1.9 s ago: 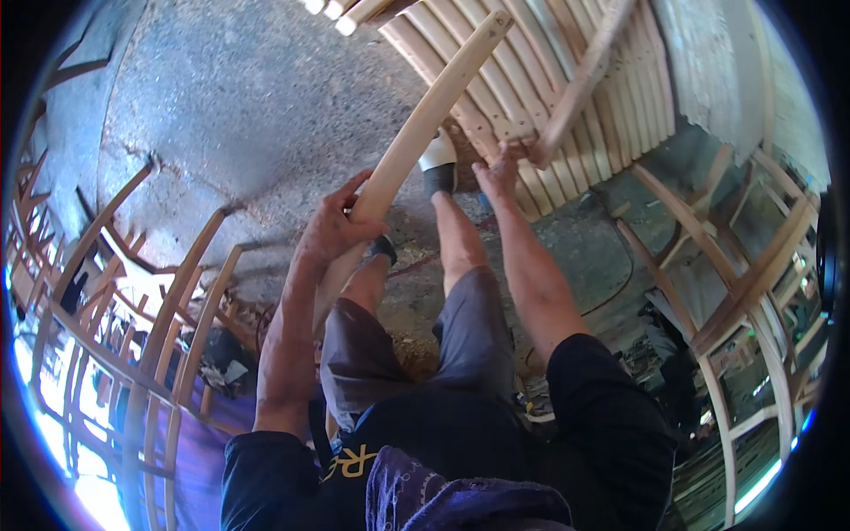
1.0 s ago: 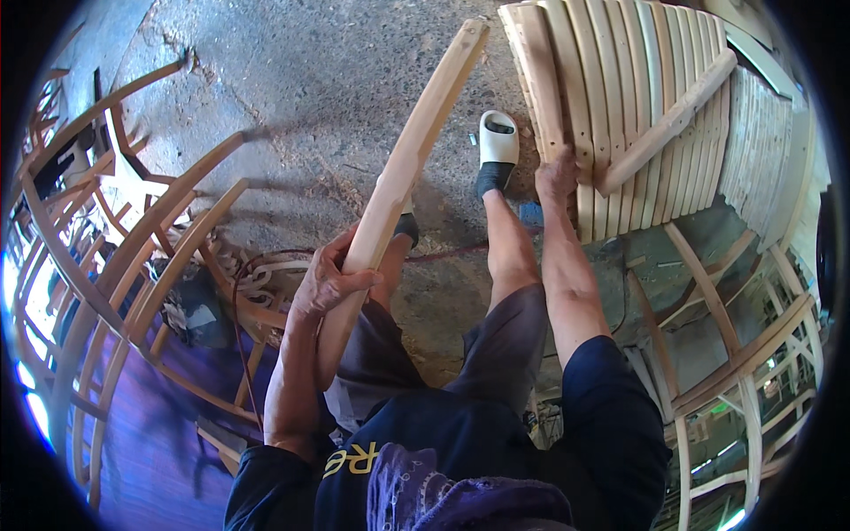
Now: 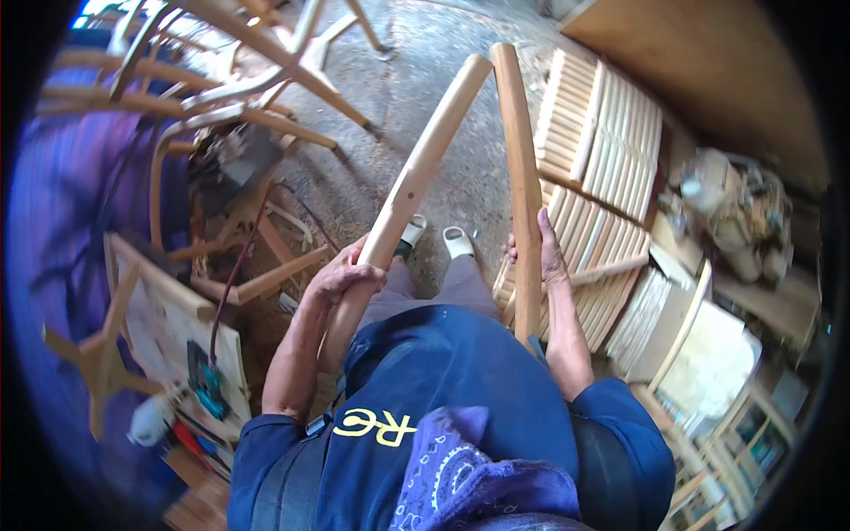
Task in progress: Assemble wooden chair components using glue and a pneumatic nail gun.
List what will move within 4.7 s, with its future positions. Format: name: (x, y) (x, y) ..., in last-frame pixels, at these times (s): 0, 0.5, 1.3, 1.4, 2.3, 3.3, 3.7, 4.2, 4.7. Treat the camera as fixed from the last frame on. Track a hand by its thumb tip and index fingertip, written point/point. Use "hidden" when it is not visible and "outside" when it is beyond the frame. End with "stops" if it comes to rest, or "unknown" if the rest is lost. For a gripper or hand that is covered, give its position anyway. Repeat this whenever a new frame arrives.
pale curved wooden chair leg: (402, 202) (326, 304) (259, 426) (258, 433) (228, 435) (216, 412) (202, 433) (267, 440) (243, 406)
reddish curved wooden chair leg: (525, 196) (418, 207) (230, 331) (218, 331) (181, 417) (189, 427) (156, 413) (180, 306) (164, 322)
left hand: (382, 276)/(392, 239) (355, 384)/(338, 339) (291, 465)/(285, 445) (288, 466)/(285, 446) (220, 428)/(220, 430) (208, 404)/(211, 410) (209, 431)/(201, 432) (275, 447)/(269, 447) (266, 426)/(255, 420)
right hand: (548, 211)/(513, 227) (447, 212)/(433, 242) (263, 371)/(273, 346) (250, 368)/(253, 339) (191, 410)/(187, 394) (199, 409)/(193, 400) (170, 400)/(162, 380) (205, 296)/(188, 276) (183, 306)/(173, 294)

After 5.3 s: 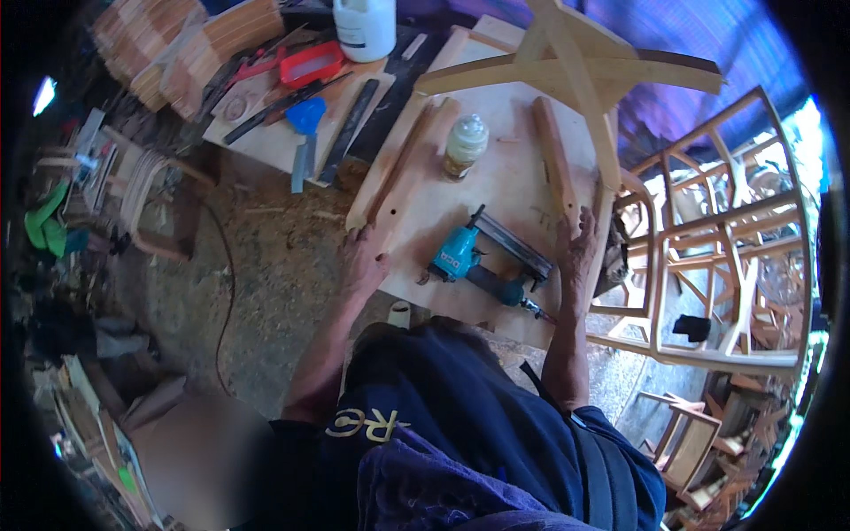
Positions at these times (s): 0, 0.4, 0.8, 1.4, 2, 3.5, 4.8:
reddish curved wooden chair leg: (568, 212) (568, 213) (568, 213) (568, 213) (566, 229) stops
glue squeeze bottle: (465, 146) (465, 146) (465, 163) (621, 198) (662, 264) (637, 178) (623, 172)
left hand: (380, 254)/(367, 227) (382, 256)/(363, 225) (376, 257)/(357, 225) (418, 239)/(393, 197) (564, 225)/(559, 194) (567, 268)/(550, 232) (566, 267)/(544, 231)
right hand: (563, 220)/(584, 206) (497, 145)/(462, 149) (482, 147)/(445, 156) (647, 217)/(640, 185) (678, 280)/(667, 254) (610, 175)/(620, 155) (599, 172)/(608, 151)

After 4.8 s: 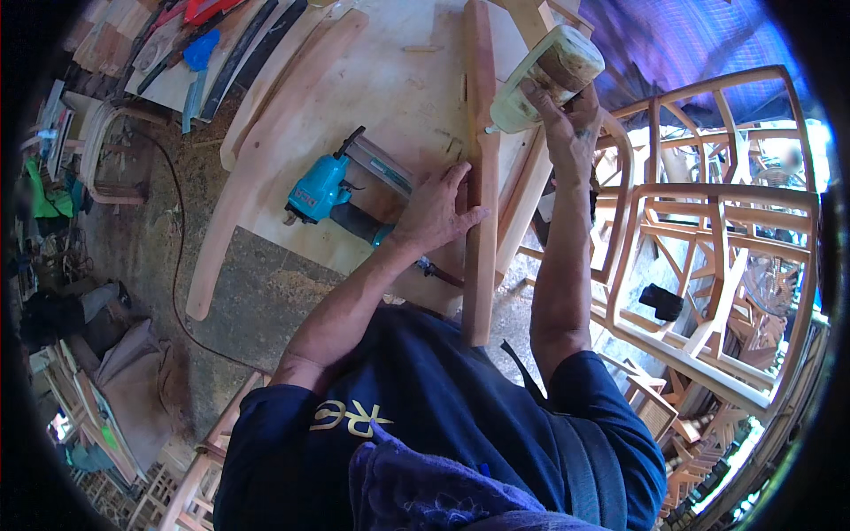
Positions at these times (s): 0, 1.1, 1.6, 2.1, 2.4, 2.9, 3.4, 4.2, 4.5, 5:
reddish curved wooden chair leg: (483, 157) (484, 157) (485, 158) (484, 160) (485, 159) (484, 158) (484, 158) (378, 182) (305, 217) (234, 246)
glue squeeze bottle: (546, 80) (533, 88) (554, 95) (555, 93) (545, 93) (559, 98) (567, 105) (501, 112) (451, 77) (451, 59)
left hand: (485, 212)/(462, 163) (484, 214)/(462, 163) (485, 213)/(463, 164) (482, 215)/(464, 166) (484, 214)/(464, 164) (485, 214)/(462, 164) (493, 213)/(455, 161) (392, 203)/(383, 166) (328, 271)/(314, 207) (258, 335)/(247, 255)
right hand: (530, 87)/(551, 62) (513, 100)/(540, 73) (537, 101)/(560, 83) (535, 103)/(561, 81) (528, 104)/(556, 80) (543, 104)/(569, 82) (562, 105)/(575, 92) (526, 90)/(496, 81) (459, 59)/(427, 70) (462, 58)/(442, 81)

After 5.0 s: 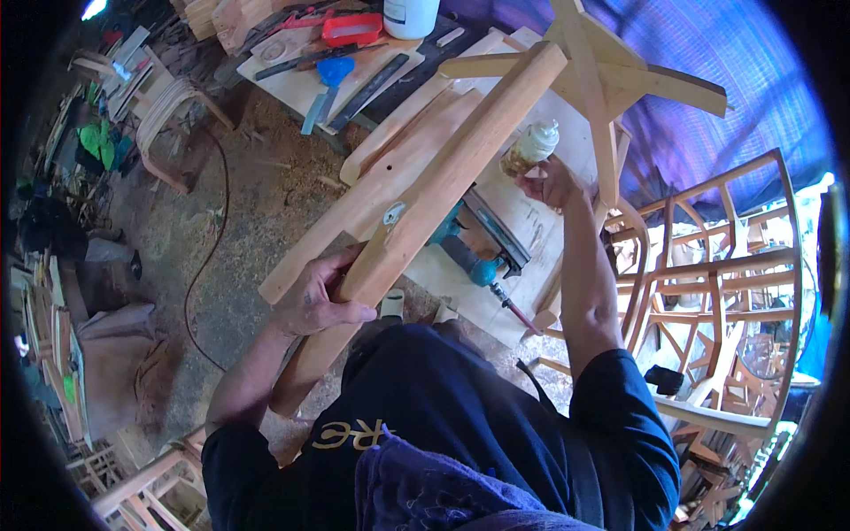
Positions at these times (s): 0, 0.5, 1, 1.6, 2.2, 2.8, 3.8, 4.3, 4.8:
reddish curved wooden chair leg: (409, 223) (469, 185) (435, 255) (628, 219) (708, 216) (729, 184) (740, 185) (744, 186) (737, 183)
left hand: (373, 315)/(373, 248) (370, 316)/(391, 277) (360, 322)/(367, 294) (641, 241)/(635, 226) (716, 226)/(712, 214) (705, 118)/(698, 89) (710, 123)/(699, 92) (712, 125)/(700, 95) (701, 116)/(688, 86)
right hand: (540, 150)/(520, 165) (549, 199)/(535, 166) (475, 280)/(478, 223) (653, 246)/(635, 220) (711, 238)/(710, 207) (745, 184)/(727, 155) (758, 169)/(745, 148) (757, 152)/(750, 141) (740, 130)/(736, 116)

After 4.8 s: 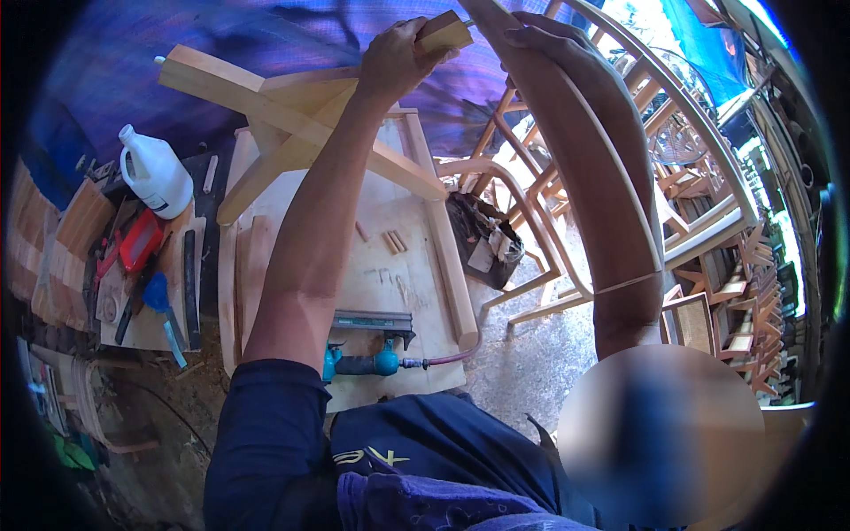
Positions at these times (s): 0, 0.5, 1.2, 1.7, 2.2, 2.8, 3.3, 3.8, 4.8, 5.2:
reddish curved wooden chair leg: (547, 90) (557, 92) (560, 85) (556, 86) (557, 91) (549, 95) (580, 132) (640, 173) (548, 93) (419, 121)
teal pneumatic nail gun: (363, 345) (363, 345) (363, 345) (363, 345) (363, 345) (363, 345) (363, 345) (363, 345) (468, 253) (590, 144)
left hand: (462, 54)/(430, 34) (481, 51)/(451, 32) outside/(519, 6) outside/(517, 12) outside/(520, 10) outside/(518, 10) (522, 5)/(524, 16) outside/(514, 2) outside/(498, 16) outside/(471, 8)
right hand: (511, 36)/(499, 20) (529, 47)/(524, 24) (525, 46)/(515, 31) (532, 53)/(522, 36) (537, 51)/(523, 30) (535, 31)/(520, 27) (600, 69)/(565, 73) (375, 297)/(378, 276) (464, 291)/(468, 262) (563, 155)/(563, 145)

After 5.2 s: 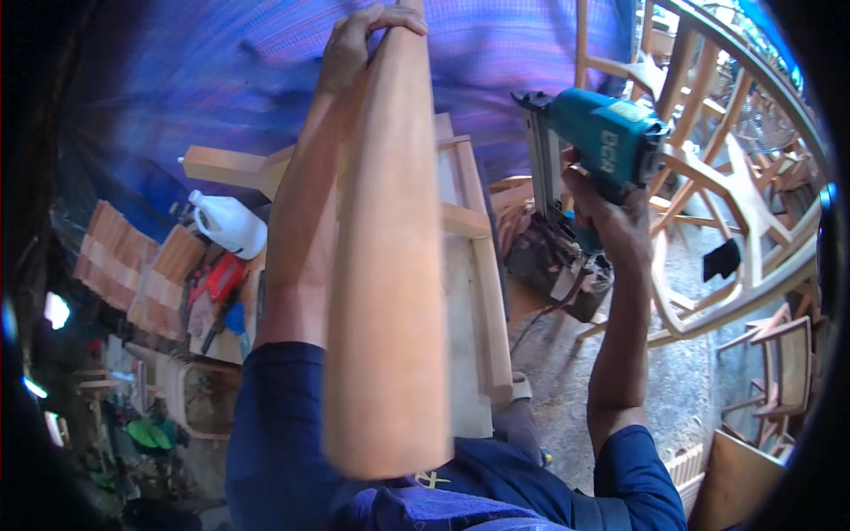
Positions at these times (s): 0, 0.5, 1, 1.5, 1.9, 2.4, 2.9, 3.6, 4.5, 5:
reddish curved wooden chair leg: (394, 173) (293, 150) (317, 133) (328, 132) (332, 126) (341, 119) (336, 125) (337, 119) (342, 120) (332, 125)
teal pneumatic nail gun: (591, 153) (593, 114) (546, 84) (530, 74) (518, 71) (510, 70) stops
left hand: (368, 10)/(411, 30) (328, 11)/(376, 32) (336, 7)/(387, 38) (342, 9)/(392, 41) (350, 11)/(401, 40) (352, 6)/(404, 38) (361, 5)/(409, 40) (351, 3)/(404, 40) stops
right hand: (567, 174)/(569, 159) (571, 152)/(556, 138) (528, 134)/(514, 124) (512, 121)/(493, 116) (503, 112)/(481, 114) (498, 104)/(479, 108) (502, 102)/(479, 109) (502, 95)/(485, 102) (502, 91)/(486, 95) (498, 91)/(483, 95)

